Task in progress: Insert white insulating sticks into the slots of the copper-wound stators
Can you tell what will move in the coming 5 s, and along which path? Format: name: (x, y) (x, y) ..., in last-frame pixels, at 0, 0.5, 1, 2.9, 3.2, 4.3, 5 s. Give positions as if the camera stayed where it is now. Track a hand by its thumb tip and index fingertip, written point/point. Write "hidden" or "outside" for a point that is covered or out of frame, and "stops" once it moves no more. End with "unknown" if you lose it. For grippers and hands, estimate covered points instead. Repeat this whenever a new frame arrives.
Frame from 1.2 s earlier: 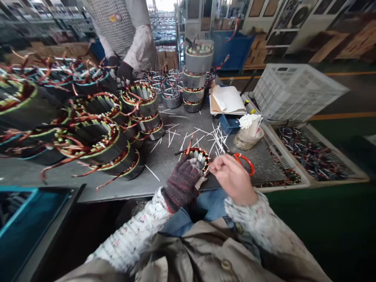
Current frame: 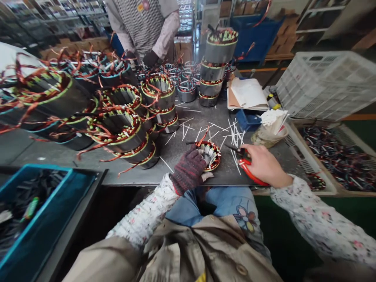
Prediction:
red-handled scissors: (246, 162) (243, 167) (236, 174) (255, 155) stops
copper-wound stator: (206, 156) (207, 155) (206, 155) (174, 137) stops
left hand: (212, 175)/(207, 163) (213, 175)/(208, 162) (212, 172)/(207, 161) (192, 169)/(192, 163) (192, 169)/(192, 163) unknown
right hand: (241, 158)/(239, 147) (237, 163)/(231, 153) (231, 172)/(226, 162) unknown

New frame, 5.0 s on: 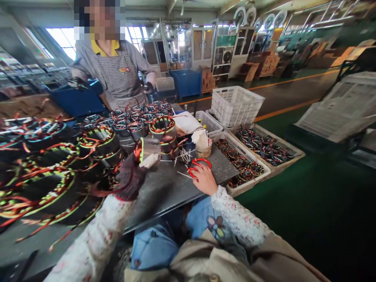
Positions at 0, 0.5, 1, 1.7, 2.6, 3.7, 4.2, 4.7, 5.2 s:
white insulating stick: hidden hidden hidden (173, 198) (171, 190) (162, 182) (160, 178) (160, 178) hidden
right hand: (192, 179)/(188, 172) (206, 151)/(205, 152) (202, 142)/(203, 142) (185, 210)/(183, 217) (170, 189)/(174, 195) (166, 174)/(168, 182) (166, 199)/(167, 198) (199, 146)/(200, 145) (190, 193)/(187, 196)

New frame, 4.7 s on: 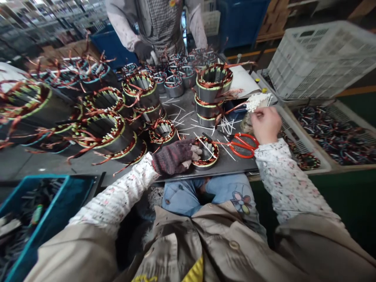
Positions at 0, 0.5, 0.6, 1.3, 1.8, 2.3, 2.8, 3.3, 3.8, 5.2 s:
white insulating stick: hidden (233, 143) (222, 163) (213, 163) (209, 162) (221, 163) (212, 144) hidden hidden hidden
left hand: (190, 163)/(201, 163) (210, 166)/(207, 162) (212, 165)/(208, 162) (209, 161)/(215, 157) (207, 161)/(214, 157) (206, 161)/(209, 162) (205, 166)/(214, 163) (202, 158)/(204, 164) (208, 163)/(207, 162) (210, 164)/(213, 147)
right hand: (252, 116)/(254, 115) (238, 169)/(234, 171) (234, 181)/(231, 186) (216, 164)/(213, 170) (209, 162)/(216, 171) (230, 163)/(227, 176) (213, 153)/(213, 156) (227, 152)/(222, 153) (256, 113)/(252, 113) (235, 187)/(232, 193)

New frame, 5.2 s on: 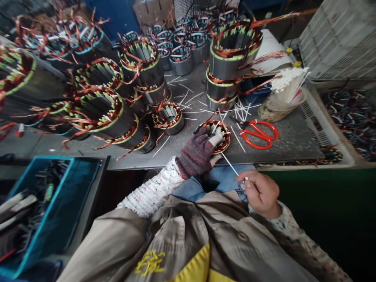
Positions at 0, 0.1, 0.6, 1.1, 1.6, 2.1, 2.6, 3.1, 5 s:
copper-wound stator: (214, 137) (214, 138) (213, 136) (213, 137) (212, 136) (214, 136) (220, 141) (217, 140) (203, 138)
white insulating stick: (231, 165) (232, 165) (227, 154) (225, 153) (233, 151) (234, 150) (239, 145) hidden hidden
left hand: (218, 154)/(224, 134) (218, 154)/(224, 134) (221, 151)/(227, 145) (222, 152)/(224, 150) (220, 157)/(222, 144) (213, 150)/(211, 151) (221, 159)/(218, 155) (224, 160)/(222, 144) (210, 143)/(204, 138)
right hand: (247, 181)/(243, 186) (246, 179)/(243, 184) (231, 154)/(227, 159) (223, 151)/(228, 160) (243, 156)/(236, 164) (245, 153)/(237, 162) (243, 141)/(248, 156) (258, 138)/(253, 130) (250, 135)/(252, 129)

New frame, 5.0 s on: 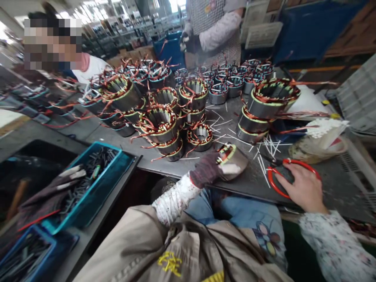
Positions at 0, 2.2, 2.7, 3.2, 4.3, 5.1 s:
copper-wound stator: (231, 161) (197, 125) stops
copper-wound stator: (272, 98) (235, 162) stops
white insulating stick: hidden hidden hidden (286, 165) (247, 177) (249, 180)
left hand: (238, 168)/(231, 162) (240, 182)/(238, 164) (248, 183)/(244, 172) (247, 179)/(244, 170) (244, 174)/(249, 171) (245, 175)/(249, 173)
right hand: (278, 172)/(281, 166) (317, 143)/(317, 141) (311, 142)/(320, 141) (274, 205)/(267, 205) (248, 175)/(246, 183) unknown

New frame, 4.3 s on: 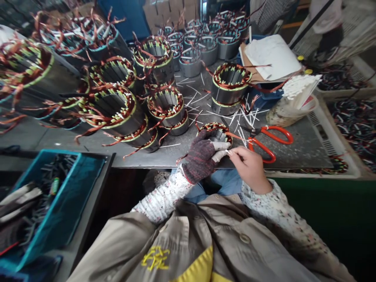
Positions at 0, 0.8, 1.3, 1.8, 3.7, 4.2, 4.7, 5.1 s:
copper-wound stator: (215, 139) (216, 139) (214, 139) (215, 138) (223, 140) (224, 139) (226, 144) (220, 141)
white insulating stick: (229, 152) (230, 154) (226, 153) (235, 156) (235, 133) (235, 133) hidden hidden
left hand: (225, 150)/(229, 147) (226, 152)/(230, 149) (225, 152)/(229, 147) (224, 153)/(223, 152) (222, 161)/(224, 150) (217, 149)/(214, 152) (223, 160)/(228, 153) (227, 159)/(225, 152)

